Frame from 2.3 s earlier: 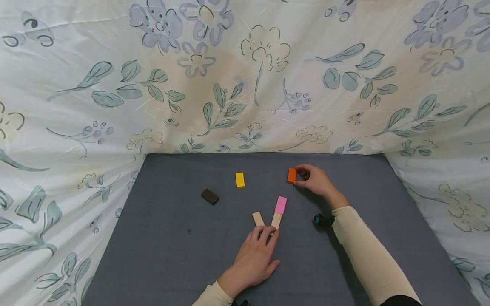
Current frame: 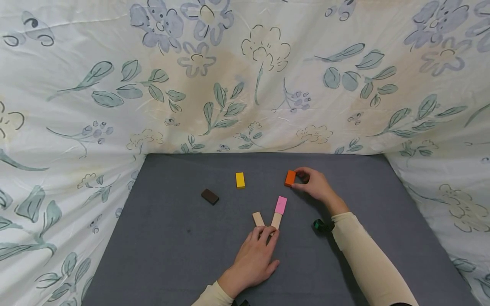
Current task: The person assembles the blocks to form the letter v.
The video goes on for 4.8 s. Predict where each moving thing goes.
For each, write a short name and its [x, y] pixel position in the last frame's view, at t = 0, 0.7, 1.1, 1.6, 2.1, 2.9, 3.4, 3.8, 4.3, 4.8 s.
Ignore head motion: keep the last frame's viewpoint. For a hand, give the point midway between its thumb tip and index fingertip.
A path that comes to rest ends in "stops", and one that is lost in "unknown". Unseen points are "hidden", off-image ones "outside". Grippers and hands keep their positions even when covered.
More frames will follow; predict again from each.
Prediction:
orange block: [290, 178] [289, 180] [289, 180] [288, 182] [287, 184] [286, 187] stops
right hand: [295, 179] [295, 181] [295, 181] [294, 183] [293, 184] [291, 188] stops

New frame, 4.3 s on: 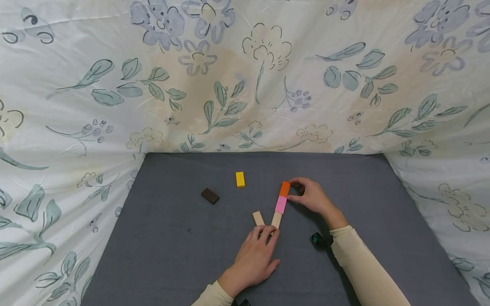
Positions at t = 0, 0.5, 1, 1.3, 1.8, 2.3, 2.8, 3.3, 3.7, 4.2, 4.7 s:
right hand: [290, 190] [289, 189] [288, 189] [288, 189] [289, 187] [294, 183] [296, 189] [294, 201] [288, 213] [279, 225] [268, 238]

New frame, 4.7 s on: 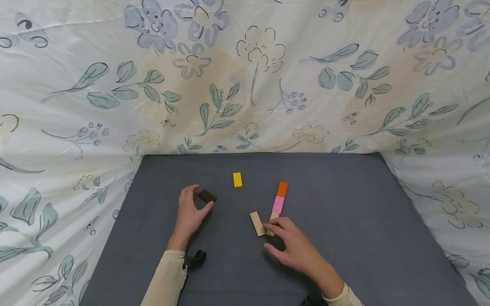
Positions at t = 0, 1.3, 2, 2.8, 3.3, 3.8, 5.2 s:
dark brown block: [207, 196] [207, 197] [208, 197] [210, 199] [212, 198] [215, 198] [231, 199]
left hand: [206, 194] [207, 196] [209, 197] [211, 199] [213, 199] [216, 198] [232, 199]

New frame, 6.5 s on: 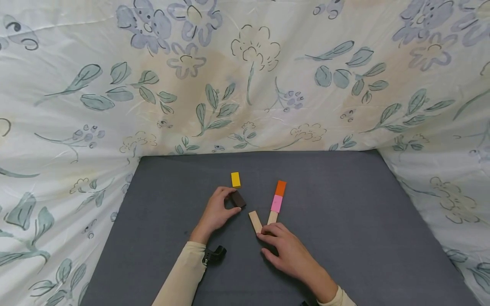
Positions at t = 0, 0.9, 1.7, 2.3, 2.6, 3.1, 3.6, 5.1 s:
dark brown block: [238, 200] [245, 201] stops
left hand: [239, 200] [247, 201] [250, 204] [251, 204] [251, 204] [250, 204] [250, 203] [235, 190]

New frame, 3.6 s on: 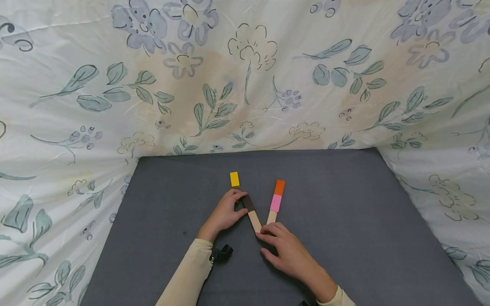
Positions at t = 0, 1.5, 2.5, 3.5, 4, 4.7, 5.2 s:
left hand: [249, 202] [234, 190] [232, 180] stops

